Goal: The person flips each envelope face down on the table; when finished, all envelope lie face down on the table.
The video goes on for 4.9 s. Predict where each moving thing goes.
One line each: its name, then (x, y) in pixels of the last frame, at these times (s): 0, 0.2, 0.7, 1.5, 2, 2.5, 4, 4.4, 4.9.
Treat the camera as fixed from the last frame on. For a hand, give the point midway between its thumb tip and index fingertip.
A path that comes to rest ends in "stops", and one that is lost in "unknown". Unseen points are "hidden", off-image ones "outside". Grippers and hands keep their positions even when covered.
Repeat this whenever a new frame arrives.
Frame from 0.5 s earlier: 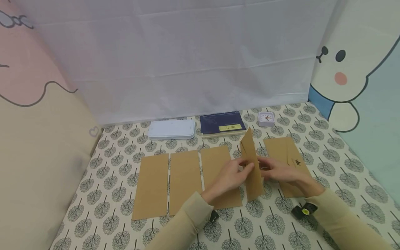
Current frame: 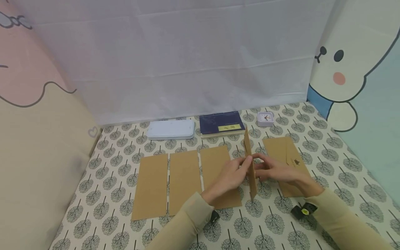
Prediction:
left hand: (251, 158) (249, 157) (244, 152) (241, 158) (238, 165) (238, 175) (250, 170) (263, 167) (275, 167)
right hand: (249, 165) (248, 165) (252, 164) (259, 164) (260, 167) (260, 169) (273, 162) (287, 160) (299, 162)

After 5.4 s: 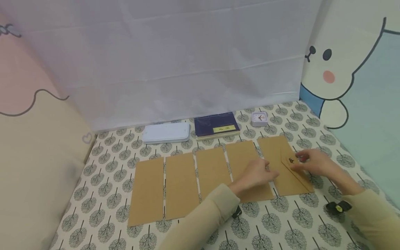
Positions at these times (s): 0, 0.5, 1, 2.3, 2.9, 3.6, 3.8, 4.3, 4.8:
left hand: (274, 173) (274, 176) (275, 175) (286, 153) (283, 151) (276, 157) (275, 164) (272, 180) (273, 180)
right hand: (292, 161) (293, 160) (299, 155) (283, 160) (281, 159) (286, 161) (287, 162) (289, 166) (290, 167)

